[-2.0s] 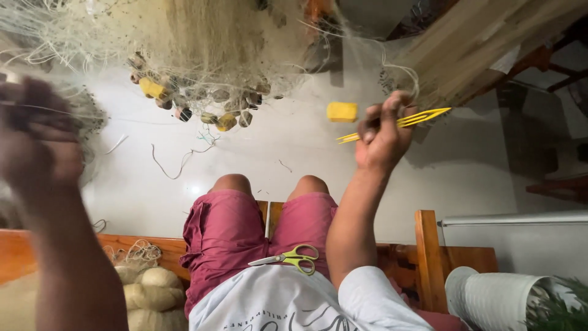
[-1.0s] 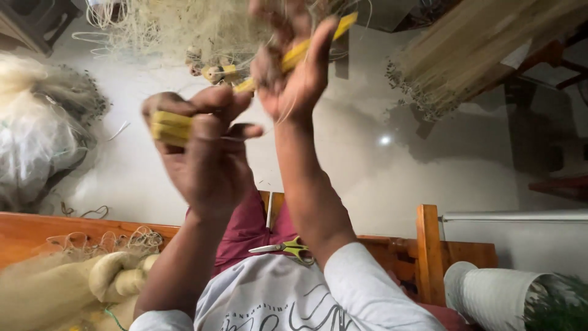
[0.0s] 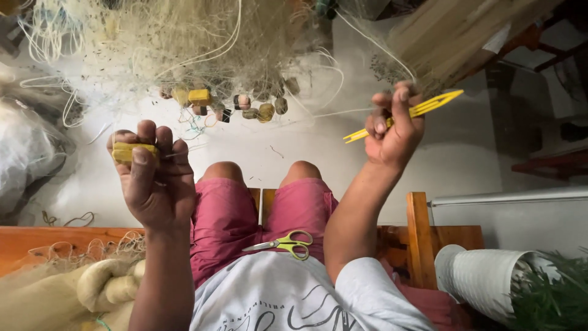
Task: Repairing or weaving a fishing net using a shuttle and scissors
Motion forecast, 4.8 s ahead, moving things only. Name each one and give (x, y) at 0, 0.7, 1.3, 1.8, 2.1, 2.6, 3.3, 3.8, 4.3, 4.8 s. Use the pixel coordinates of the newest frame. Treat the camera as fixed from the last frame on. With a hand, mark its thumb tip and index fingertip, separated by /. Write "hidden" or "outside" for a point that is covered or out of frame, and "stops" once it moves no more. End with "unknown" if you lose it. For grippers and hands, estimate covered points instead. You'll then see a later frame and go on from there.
yellow netting shuttle: (404, 116) (436, 131) (438, 136) (430, 126) (433, 128) (377, 140) (353, 159) (309, 247) (319, 223) (338, 109)
green-handled scissors: (282, 244) (282, 244) (282, 244) (282, 244) (282, 244) (282, 244) (282, 244) (279, 248) (306, 223) (309, 87)
yellow net float: (134, 154) (219, 143) (251, 91) (237, 61) (241, 60) (219, 97) (221, 104) (204, 102) (194, 107) (191, 119)
pale nylon fishing net with floats: (211, 46) (223, 48) (238, 39) (230, 35) (228, 42) (215, 48) (202, 45) (194, 45) (182, 48) (174, 51)
left hand: (141, 154)/(129, 139) (193, 141)/(224, 122) (336, 65)/(359, 47) (266, 12)/(282, 12) (295, 28)/(301, 19) (245, 48)/(257, 35) (261, 61)/(262, 43) (256, 53)/(237, 38) (249, 57)/(228, 42) (248, 65)/(229, 50)
right hand: (405, 94)/(405, 88) (451, 108)/(448, 101) (435, 112)/(439, 107) (436, 104)/(441, 104) (440, 108)/(443, 106) (377, 119)/(381, 120) (338, 151)/(338, 149) (297, 258)/(294, 236) (312, 230)/(308, 220) (321, 111)/(325, 71)

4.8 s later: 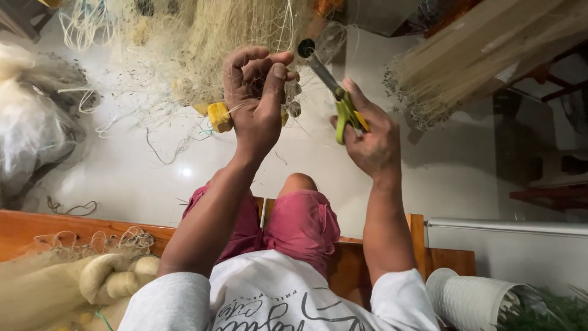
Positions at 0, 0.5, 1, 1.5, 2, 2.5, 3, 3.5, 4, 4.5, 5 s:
yellow netting shuttle: (358, 120) (351, 114) (357, 107) (348, 103) (340, 104) (334, 107) (333, 107) (326, 199) (305, 212) (364, 41) (323, 22)
green-handled scissors: (339, 96) (333, 92) (338, 84) (330, 79) (324, 83) (316, 85) (318, 83) (324, 197) (286, 250) stops
yellow net float: (220, 117) (218, 121) (214, 114) (212, 107) (212, 115) (211, 120) (212, 120) (157, 87) (167, 66) (194, 77) (215, 86)
pale nylon fishing net with floats: (211, 51) (210, 54) (207, 50) (205, 44) (204, 45) (199, 45) (201, 46) (248, 48) (262, 43) (244, 49) (221, 49)
left hand: (279, 70)/(264, 54) (284, 73)/(268, 55) (277, 61)/(267, 46) (256, 51)/(259, 41) (257, 59)/(260, 53) (257, 64)/(257, 58) (261, 66)/(259, 60) (218, 26)/(215, 21) (210, 13)/outside (273, 44)/(248, 35) (311, 60)/(280, 56)
right hand: (340, 119)/(350, 81) (339, 111)/(341, 72) (344, 104)/(347, 65) (335, 101)/(339, 59) (329, 105)/(330, 63) (324, 109)/(321, 66) (324, 98)/(325, 60) (321, 191)/(314, 203) (302, 224)/(306, 221) outside outside/(367, 6)

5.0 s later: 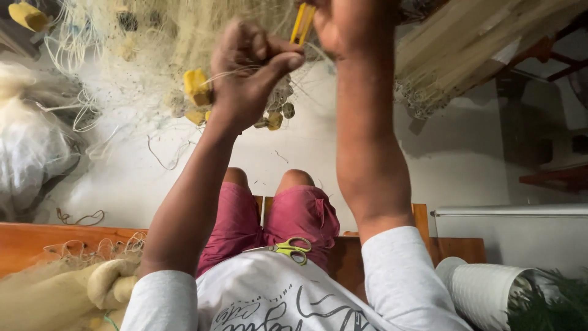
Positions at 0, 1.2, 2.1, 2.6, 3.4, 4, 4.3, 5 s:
yellow netting shuttle: (304, 17) (545, 3) (561, 40) (352, 33) (302, 64) (332, 59) (333, 59) (340, 47)
yellow net float: (197, 87) (169, 63) (164, 72) (175, 92) (192, 92) (209, 86) (215, 93) (224, 117)
pale nylon fishing net with floats: (202, 51) (193, 44) (191, 51) (176, 55) (188, 42) (203, 41) (210, 44) (205, 52)
left hand: (292, 55)/(259, 53) (241, 21)/(216, 20) (231, 31)/(206, 31) (252, 47)/(225, 50) (230, 34)/(244, 25) (243, 31)/(253, 28) (257, 41)/(258, 36) (256, 63)/(266, 56)
right hand: outside (476, 92)/(475, 88) (486, 44)/(493, 34) (327, 46)/(333, 14) (280, 85)/(277, 71) (307, 74)/(311, 69) (306, 73)/(313, 70) (306, 57)/(304, 52)

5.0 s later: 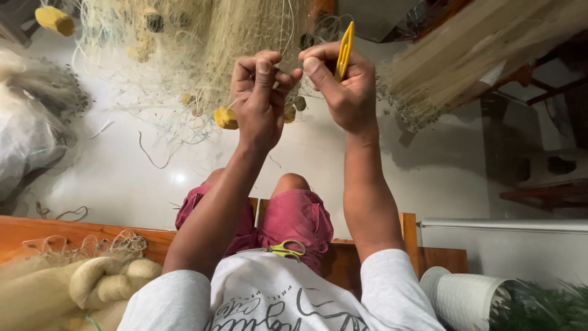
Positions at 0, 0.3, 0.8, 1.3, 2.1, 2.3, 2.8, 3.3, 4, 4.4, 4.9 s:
yellow netting shuttle: (344, 57) (345, 54) (339, 53) (338, 53) (335, 54) (328, 34) (270, 29) (274, 124) (338, 28) (373, 130) (308, 146)
yellow net float: (226, 118) (223, 116) (219, 106) (222, 106) (215, 113) (206, 110) (209, 101) (213, 99) (218, 105) (213, 101) (206, 100)
pale nylon fishing net with floats: (211, 53) (208, 55) (208, 51) (209, 52) (204, 54) (199, 55) (203, 53) (204, 53) (211, 55) (210, 55) (202, 57)
left hand: (260, 67)/(270, 60) (255, 66)/(262, 58) (274, 60)/(259, 57) (277, 59)/(262, 57) (275, 63)/(257, 64) (272, 62)/(250, 61) (282, 57)/(261, 53) (282, 49)/(257, 46) (288, 57)/(267, 55) (278, 55)/(258, 53) (273, 54)/(251, 52)
right hand: (310, 64)/(308, 60) (312, 62)/(310, 59) (310, 55)/(306, 53) (310, 52)/(308, 51) (306, 60)/(303, 52) (339, 37)/(315, 20) (290, 27)/(278, 22) (284, 138)/(281, 131) (329, 49)/(328, 38) (368, 135)/(354, 123) (299, 147)/(295, 164)

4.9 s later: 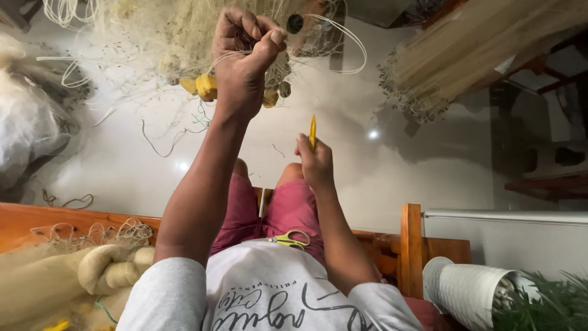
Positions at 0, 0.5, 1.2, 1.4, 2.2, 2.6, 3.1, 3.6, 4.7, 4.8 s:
yellow netting shuttle: (312, 136) (334, 189) outside (311, 11) (303, 36) (299, 38) (486, 76) (419, 93) (337, 22) (312, 8)
yellow net float: (207, 87) (200, 93) (204, 100) (202, 98) (192, 91) (193, 92) (218, 104) (227, 94) (198, 97) (192, 102)
pale nylon fishing net with floats: (202, 41) (198, 41) (193, 42) (194, 42) (186, 32) (184, 33) (206, 38) (214, 39) (186, 43) (182, 40)
left hand: (277, 38)/(254, 36) (265, 51)/(247, 40) (250, 82)/(249, 40) (240, 86)/(251, 39) (205, 49)/(233, 29) (205, 30)/(245, 34) (234, 56)/(268, 40) (288, 54)/(269, 41) (199, 42)/(240, 40) (200, 46)/(241, 40)
right hand: (303, 138)/(299, 155) (313, 176)/(329, 192) outside/(343, 11) (306, 35)/(303, 12) (306, 35)/(311, 28) (303, 26)/(311, 24) (485, 85)/(481, 48) (381, 122)/(372, 108) (349, 29)/(329, 35) (328, 4)/(319, 2)

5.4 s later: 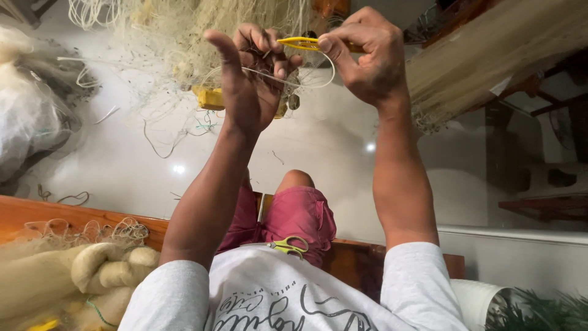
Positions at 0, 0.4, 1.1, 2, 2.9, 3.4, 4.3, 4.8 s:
yellow netting shuttle: (317, 44) (299, 37) (354, 79) (518, 158) (348, 98) (347, 163) (349, 162) (357, 155)
yellow net float: (211, 98) (223, 96) hidden (221, 101) (203, 90) (217, 87) (248, 109) (262, 108)
pale nylon fishing net with floats: (202, 44) (216, 44) (230, 47) (217, 46) (208, 31) (230, 32) (249, 36) (255, 34)
left hand: (207, 44)/(261, 50) (206, 44)/(295, 30) (297, 62)/(288, 43) (289, 48)/(266, 43) (264, 47)/(248, 28) (278, 48)/(265, 38) (293, 55)/(284, 51) (305, 59)/(298, 55)
right hand: (319, 39)/(323, 38) (309, 45)/(302, 16) (346, 98)/(338, 93) (498, 157)/(486, 143) (326, 93)/(327, 84) (340, 155)/(339, 145) (342, 157)/(343, 149) (343, 152)/(347, 141)

